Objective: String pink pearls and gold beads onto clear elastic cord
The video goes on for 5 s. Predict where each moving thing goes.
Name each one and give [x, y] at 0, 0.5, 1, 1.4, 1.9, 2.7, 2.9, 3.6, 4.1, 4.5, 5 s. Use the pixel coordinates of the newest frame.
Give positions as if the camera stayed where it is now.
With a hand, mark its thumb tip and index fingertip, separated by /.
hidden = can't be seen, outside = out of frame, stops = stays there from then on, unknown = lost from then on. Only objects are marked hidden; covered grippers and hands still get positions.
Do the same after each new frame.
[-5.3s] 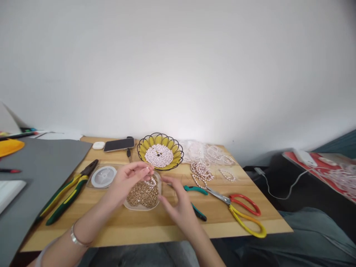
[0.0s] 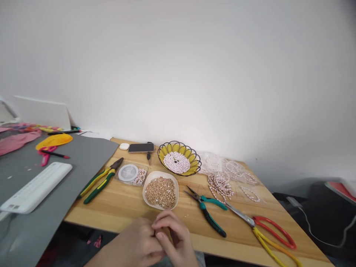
white plastic spool of cord: [128, 173] [128, 173] [131, 172] [131, 168] [131, 167] [173, 220] [170, 224] [171, 223] [171, 224] [179, 226] [192, 205]
left hand: [167, 247]/[157, 257] [136, 181]/[135, 188] [131, 170]/[129, 173] [132, 166]/[129, 168] [133, 166]/[129, 168] [172, 218]/[171, 203] [168, 206]/[171, 206] [166, 206]/[165, 209] [163, 205]/[162, 211] [162, 205]/[158, 213] [161, 209]/[158, 206]
right hand: [159, 233]/[152, 232] [185, 227]/[178, 223] [180, 227]/[173, 226] [183, 224]/[175, 223] [183, 224]/[175, 224] [175, 226]/[168, 214] [174, 229]/[166, 221] [172, 225]/[165, 224] [175, 222]/[167, 224] [183, 222]/[175, 225] [197, 206]/[187, 203]

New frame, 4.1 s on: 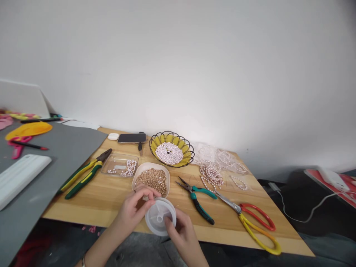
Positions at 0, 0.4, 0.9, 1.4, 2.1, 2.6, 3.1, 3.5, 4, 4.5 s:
white plastic spool of cord: [160, 217] [168, 218] [182, 198] [181, 208] [158, 218] [159, 220] [157, 214] [154, 205] [155, 208] [155, 208]
left hand: [152, 198]/[150, 205] [151, 199]/[147, 207] [150, 202]/[147, 199] [156, 204]/[155, 202] [155, 207]/[164, 199] [157, 209]/[166, 199] [154, 202]/[162, 194] [148, 198]/[153, 186] [150, 199]/[155, 189] [150, 200]/[155, 189]
right hand: [164, 215]/[156, 216] [172, 214]/[165, 217] [187, 199]/[177, 195] [188, 199]/[175, 202] [184, 199]/[180, 205] [183, 200]/[181, 203] [171, 227]/[168, 236] [199, 207]/[194, 212] [187, 198]/[183, 197] [187, 195]/[183, 197]

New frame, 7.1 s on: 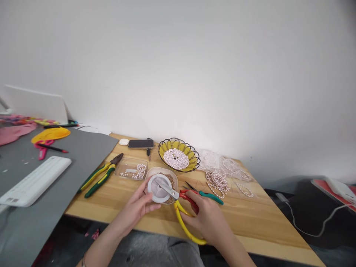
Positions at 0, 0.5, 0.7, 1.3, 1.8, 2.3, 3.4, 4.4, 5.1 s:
white plastic spool of cord: [160, 188] [158, 189] [158, 188] [159, 190] [165, 202] [183, 251] [167, 221] [162, 203] [165, 222]
red and yellow handled scissors: [179, 197] [178, 196] [185, 192] [248, 224] [255, 220] [254, 217] stops
left hand: [154, 191]/[153, 176] [152, 190]/[150, 177] [150, 188]/[149, 176] [152, 189]/[152, 177] [156, 197]/[158, 186] [174, 235]/[184, 220] [164, 213]/[165, 197] [155, 197]/[154, 186] [155, 207]/[160, 198]
right hand: [181, 210]/[180, 200] [180, 208]/[179, 199] [185, 201]/[186, 196] [252, 235]/[250, 228] [262, 229]/[261, 223] [182, 210]/[169, 214] [184, 204]/[173, 203] [179, 208]/[179, 218] [180, 203]/[180, 216]

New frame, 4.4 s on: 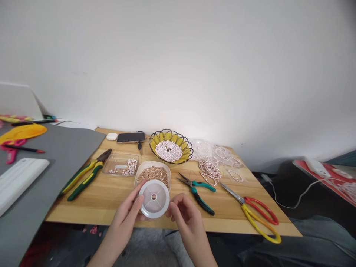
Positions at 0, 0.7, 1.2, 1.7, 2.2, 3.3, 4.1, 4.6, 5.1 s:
white plastic spool of cord: [154, 199] [157, 219] [155, 229] [164, 214] [177, 198] [153, 221] [128, 189] [139, 194] [144, 206]
left hand: [145, 195]/[146, 182] [146, 205]/[152, 193] [148, 210]/[156, 199] [142, 201]/[150, 196] [131, 194]/[137, 196] [151, 214]/[153, 204] [129, 185]/[128, 181] [144, 188]/[142, 192] [156, 203]/[160, 194]
right hand: [171, 203]/[172, 212] [171, 199]/[173, 210] [167, 206]/[165, 210] [172, 203]/[168, 199] [185, 195]/[180, 187] [166, 214]/[163, 197] [164, 227]/[160, 229] [157, 233]/[155, 235] [162, 227]/[163, 233]

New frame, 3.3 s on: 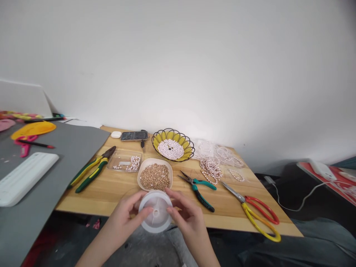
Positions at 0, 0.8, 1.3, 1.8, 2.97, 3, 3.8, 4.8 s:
white plastic spool of cord: [155, 212] [132, 182] [143, 187] [147, 199] [159, 224] [157, 221] [146, 205] [157, 227]
left hand: [154, 206]/[156, 197] [133, 178]/[132, 176] [148, 182]/[145, 186] [159, 196]/[162, 189] [159, 205]/[162, 202] [157, 203]/[160, 200] [147, 195]/[148, 189] [158, 207]/[160, 199]
right hand: [168, 206]/[165, 191] [165, 218]/[162, 221] [159, 224]/[157, 227] [163, 219]/[164, 225] [182, 200]/[181, 208] [182, 200]/[181, 209] [151, 228]/[155, 232] [177, 200]/[176, 208]

